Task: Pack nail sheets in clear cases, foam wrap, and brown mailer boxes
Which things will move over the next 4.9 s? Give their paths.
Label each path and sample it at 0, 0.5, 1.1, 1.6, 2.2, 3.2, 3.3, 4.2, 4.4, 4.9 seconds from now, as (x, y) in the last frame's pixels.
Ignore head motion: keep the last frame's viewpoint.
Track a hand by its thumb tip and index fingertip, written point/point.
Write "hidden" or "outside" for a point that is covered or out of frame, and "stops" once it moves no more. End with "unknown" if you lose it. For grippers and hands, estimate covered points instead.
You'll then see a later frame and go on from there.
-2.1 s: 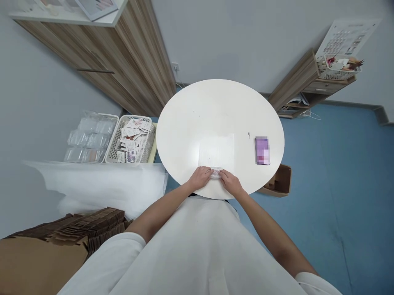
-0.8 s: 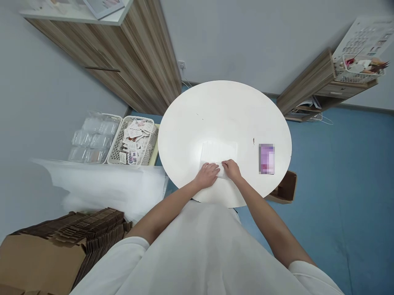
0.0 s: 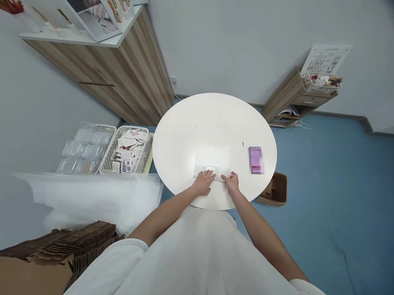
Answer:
white foam-wrapped nail case: (212, 167) (210, 167) (207, 167) (203, 172) (202, 174) (205, 169) (206, 169) (206, 175) (207, 172) (206, 169)
left hand: (210, 189)/(217, 176) (210, 190)/(218, 176) (207, 189)/(213, 179) (197, 184)/(186, 179) (195, 184)/(192, 187) (209, 190)/(209, 182) (210, 192)/(210, 182) (203, 188)/(207, 178) (204, 182)/(203, 175) (202, 175)/(200, 174)
right hand: (223, 175)/(231, 171) (220, 171)/(221, 171) (215, 173)/(214, 168) (210, 181)/(209, 172) (209, 184)/(208, 175) (210, 181)/(210, 175) (210, 179)/(211, 174) (212, 189)/(206, 179) (211, 181)/(209, 180) (211, 174)/(212, 167)

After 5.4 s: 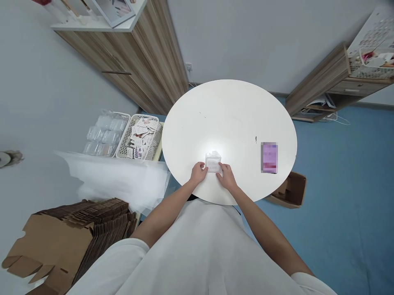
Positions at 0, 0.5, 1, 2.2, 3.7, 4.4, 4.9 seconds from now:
white foam-wrapped nail case: (213, 163) (213, 163) (188, 150) (170, 139) stops
brown cardboard mailer box: (49, 247) (49, 247) (49, 247) (49, 247) (54, 250) (59, 258) (59, 260)
left hand: (207, 168)/(205, 165) (206, 172)/(204, 163) (184, 159)/(183, 151) (169, 155)/(165, 147) (56, 276)/(48, 274) (62, 274)/(68, 257) (65, 267)/(74, 261)
right hand: (218, 174)/(219, 163) (219, 169)/(222, 162) (190, 156)/(195, 150) (182, 153)/(188, 146) (87, 225)/(84, 223) (61, 226)/(69, 221) (73, 260)/(77, 253)

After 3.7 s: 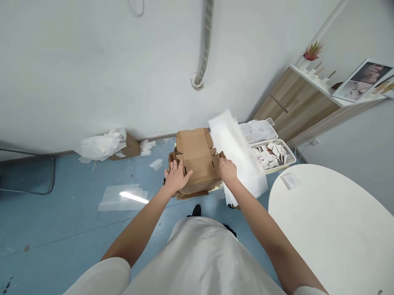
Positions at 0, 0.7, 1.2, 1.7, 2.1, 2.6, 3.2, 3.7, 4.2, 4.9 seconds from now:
brown cardboard mailer box: (196, 156) (205, 167) (202, 167) (214, 155) (251, 174) (341, 244) (326, 262) (323, 252) stops
left hand: (192, 171)/(182, 161) (205, 179)/(206, 171) (201, 174)/(200, 175) (206, 177)/(208, 178) (243, 200)/(245, 200) (300, 227)/(285, 203) (293, 237)/(291, 231) (296, 231)/(294, 217) (292, 247)/(296, 253) (296, 245)/(321, 241)
right hand: (221, 167)/(219, 163) (231, 159)/(231, 159) (216, 180)/(215, 178) (241, 166)/(241, 159) (285, 195)/(285, 181) outside/(383, 286) outside outside (349, 273)/(346, 268) (346, 276)/(337, 266)

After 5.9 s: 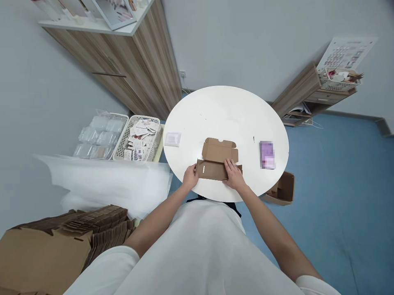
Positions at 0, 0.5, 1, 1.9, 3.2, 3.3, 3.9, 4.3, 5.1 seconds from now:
left hand: (197, 173)/(198, 165) (204, 171)/(202, 166) (202, 168)/(201, 168) (201, 164)/(200, 165) (208, 186)/(207, 160) (209, 186)/(206, 161) (211, 188)/(208, 161) (207, 180)/(203, 164) (212, 173)/(211, 165)
right hand: (225, 181)/(225, 161) (221, 186)/(221, 164) (221, 189)/(220, 165) (219, 191)/(217, 174) (233, 178)/(238, 171) (233, 177)/(237, 171) (230, 176)/(231, 174) (232, 176)/(231, 175) (239, 171)/(237, 166)

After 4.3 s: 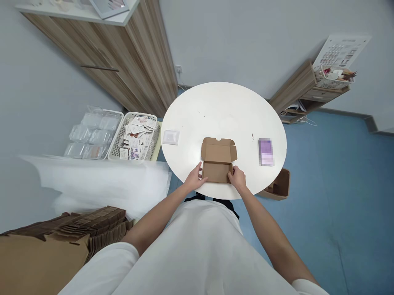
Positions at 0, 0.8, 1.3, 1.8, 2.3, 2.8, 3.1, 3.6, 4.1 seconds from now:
white foam-wrapped nail case: (171, 138) (171, 138) (171, 138) (171, 138) (171, 137) (178, 142) (205, 150) (225, 158) (227, 161)
brown cardboard mailer box: (217, 161) (223, 154) (225, 151) stops
left hand: (207, 178)/(202, 162) (212, 171)/(211, 162) (212, 167)/(209, 160) (168, 146)/(164, 141) (166, 141)/(166, 136) (173, 147)/(172, 141) (201, 159)/(198, 149) (226, 168)/(223, 159) (221, 161)/(219, 158)
right hand: (231, 174)/(231, 172) (239, 169)/(236, 164) (244, 167)/(241, 161) (194, 150)/(194, 144) (176, 144)/(178, 137) (184, 149)/(185, 142) (211, 163)/(211, 153) (229, 169)/(228, 160) (236, 165)/(233, 159)

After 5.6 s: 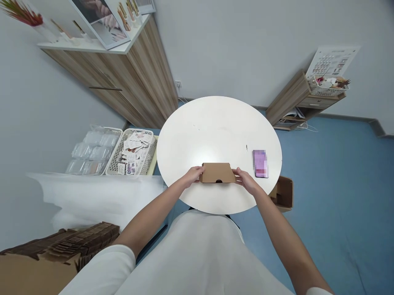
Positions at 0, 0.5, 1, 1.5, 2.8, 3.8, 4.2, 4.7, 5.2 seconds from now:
brown cardboard mailer box: (217, 173) (216, 177) (216, 175) (219, 178) (219, 177) (224, 176) (224, 176) (219, 181) (219, 183)
left hand: (205, 168)/(207, 172) (206, 179)/(198, 173) (204, 180)/(201, 176) (211, 189)/(207, 176) (204, 177)/(206, 168) (209, 178)/(211, 170) (210, 179)/(212, 170) (207, 181)/(206, 174) (211, 194)/(207, 178)
right hand: (237, 170)/(229, 172) (230, 180)/(233, 182) (233, 183)/(234, 178) (230, 197)/(231, 180) (236, 171)/(232, 178) (239, 167)/(236, 173) (239, 170)/(236, 170) (234, 181)/(232, 174) (231, 194)/(234, 183)

